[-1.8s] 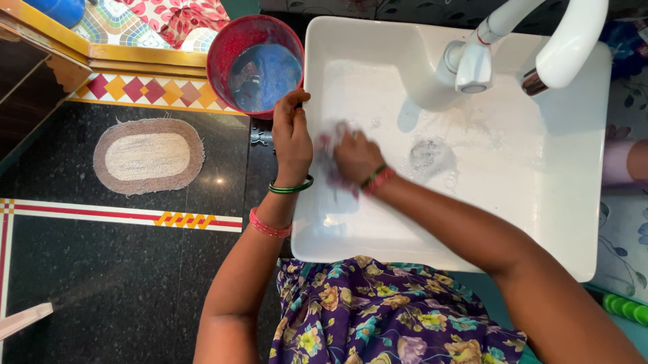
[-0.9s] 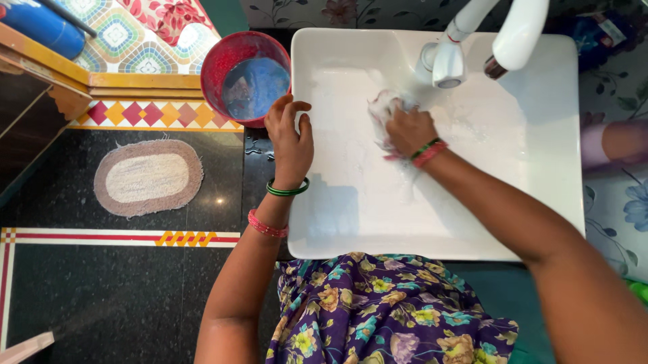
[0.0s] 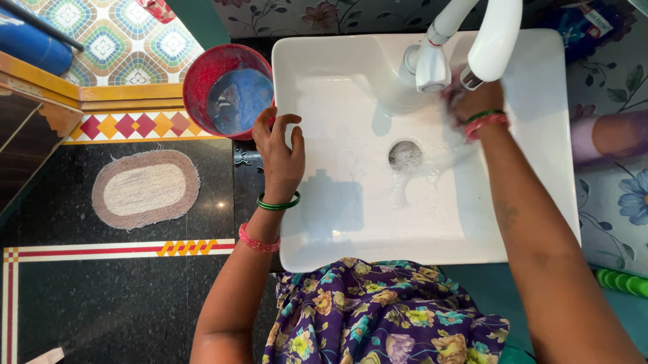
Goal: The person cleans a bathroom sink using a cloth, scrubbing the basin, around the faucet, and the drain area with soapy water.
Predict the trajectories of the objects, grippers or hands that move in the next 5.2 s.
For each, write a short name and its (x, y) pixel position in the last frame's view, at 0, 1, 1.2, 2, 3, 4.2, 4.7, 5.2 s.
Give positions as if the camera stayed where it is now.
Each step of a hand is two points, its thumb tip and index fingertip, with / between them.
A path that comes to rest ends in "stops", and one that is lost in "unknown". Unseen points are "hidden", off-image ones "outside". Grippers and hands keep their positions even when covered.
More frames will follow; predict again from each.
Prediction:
pink soapy cloth: (455, 106) (412, 166) (425, 151) (393, 207) (442, 116) (418, 216) (347, 93) (318, 204)
left hand: (297, 130)/(297, 121) (301, 131)/(298, 120) (301, 133)/(298, 122) (302, 131)/(298, 120) (303, 131)/(299, 118) (301, 124)/(297, 116) (294, 121)/(296, 113) (287, 121)/(280, 105)
right hand: (459, 88)/(462, 79) (424, 165)/(422, 151) (433, 151)/(434, 130) (388, 198)/(378, 204) (452, 128)/(452, 106) (422, 224)/(418, 222) (366, 96)/(364, 89) (338, 192)/(328, 189)

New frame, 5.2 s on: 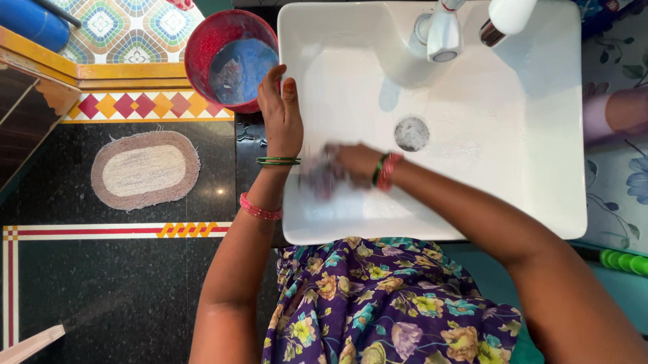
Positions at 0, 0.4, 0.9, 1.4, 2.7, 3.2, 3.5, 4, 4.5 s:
pink soapy cloth: (320, 176) (430, 161) (381, 165) (498, 110) (504, 177) (498, 83) (491, 43) (466, 65) (367, 91)
left hand: (288, 82)/(281, 68) (295, 81)/(286, 67) (315, 85)/(297, 70) (323, 95)/(307, 73) (282, 40)/(278, 43) (272, 37)/(273, 27) (292, 29)/(286, 25) (295, 35)/(284, 27) (274, 23)/(275, 21)
right hand: (340, 164)/(330, 161) (455, 165)/(428, 149) (397, 180)/(391, 166) (495, 137)/(501, 133) (503, 207)/(518, 176) (470, 110)/(488, 84) (466, 67)/(485, 59) (443, 83)/(460, 60) (355, 120)/(360, 91)

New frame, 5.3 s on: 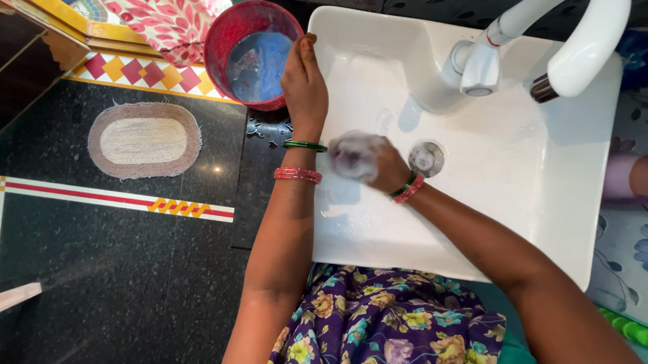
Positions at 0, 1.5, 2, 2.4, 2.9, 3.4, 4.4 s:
pink soapy cloth: (351, 157) (372, 232) (536, 244) (537, 260) (481, 224) (518, 264) (518, 264)
right hand: (343, 165)/(343, 160) (387, 223)/(355, 226) (530, 225)/(509, 219) (566, 250)/(568, 253) (501, 222)/(505, 214) (555, 265)/(549, 245) (452, 82)/(484, 73)

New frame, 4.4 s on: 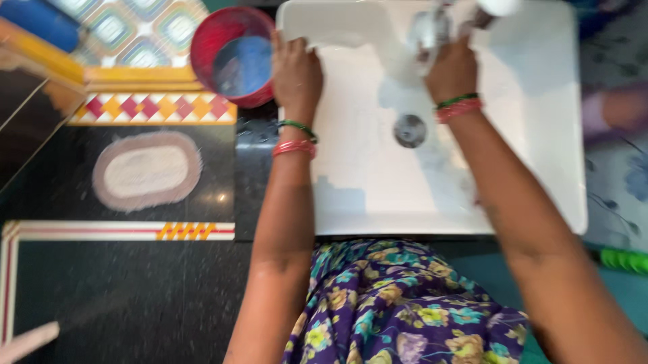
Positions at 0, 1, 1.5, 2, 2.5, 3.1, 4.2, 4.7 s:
pink soapy cloth: (476, 194) (476, 194) (476, 194) (476, 194) (476, 194) (476, 194) (383, 111) (309, 69)
white faucet knob: (433, 30) (440, 19) (438, 19) hidden hidden (437, 30) stops
left hand: (312, 49)/(303, 43) (315, 48)/(307, 45) (314, 47)/(307, 44) (315, 49)/(308, 47) (315, 49)/(308, 47) (315, 50)/(309, 48) (293, 41)/(276, 26) (277, 36)/(272, 25)
right hand: (420, 45)/(449, 29) (424, 44)/(438, 19) (425, 57)/(410, 50) (435, 24)/(429, 27) (427, 42)/(443, 26) (449, 90)/(449, 98) (391, 134)/(384, 96) (301, 97)/(302, 67)

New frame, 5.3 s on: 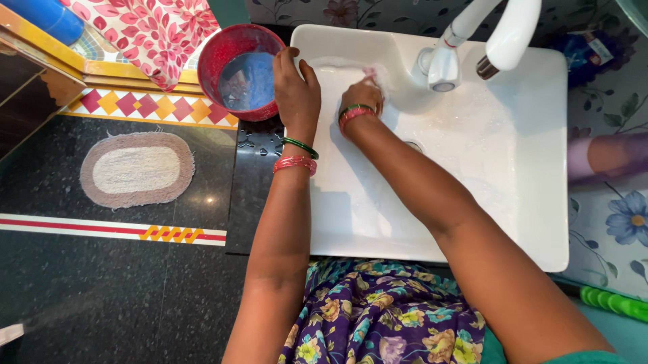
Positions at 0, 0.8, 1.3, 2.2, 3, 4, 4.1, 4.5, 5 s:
pink soapy cloth: (370, 79) (532, 122) (528, 114) (483, 91) (541, 108) (534, 99) (531, 99) (491, 110) (432, 156)
left hand: (301, 62)/(296, 50) (312, 61)/(308, 51) (316, 62)/(313, 51) (316, 59)/(312, 51) (315, 63)/(312, 54) (318, 65)/(316, 56) stops
right hand: (357, 108)/(363, 96) (509, 138)/(521, 114) (514, 116)/(523, 104) (474, 100)/(470, 83) (534, 105)/(537, 88) (518, 100)/(534, 76) (508, 102)/(529, 77) (481, 115)/(470, 101) (424, 141)/(412, 133)

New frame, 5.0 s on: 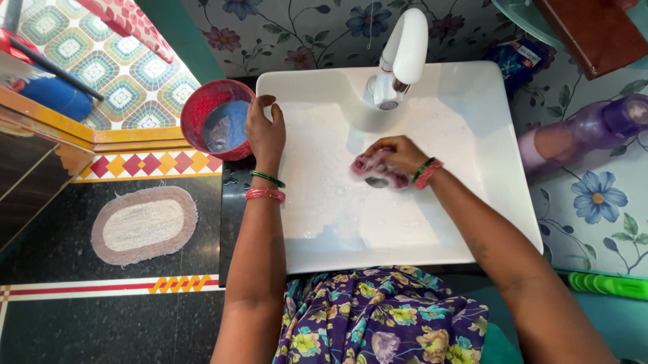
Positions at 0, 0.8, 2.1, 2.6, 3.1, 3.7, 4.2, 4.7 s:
pink soapy cloth: (377, 167) (437, 104) (415, 156) (420, 150) (477, 108) (450, 103) (417, 107) (376, 169)
left hand: (273, 105)/(271, 100) (276, 106)/(274, 101) (278, 107)/(277, 103) (279, 108)/(277, 103) (279, 109)/(279, 104) (279, 111)/(278, 107) (284, 113)/(282, 109) (288, 117)/(285, 113)
right hand: (381, 158)/(369, 153) (440, 117)/(441, 100) (442, 184)/(405, 147) (418, 167)/(416, 148) (470, 101)/(472, 85) (462, 103)/(465, 89) (421, 121)/(423, 98) (389, 179)/(377, 155)

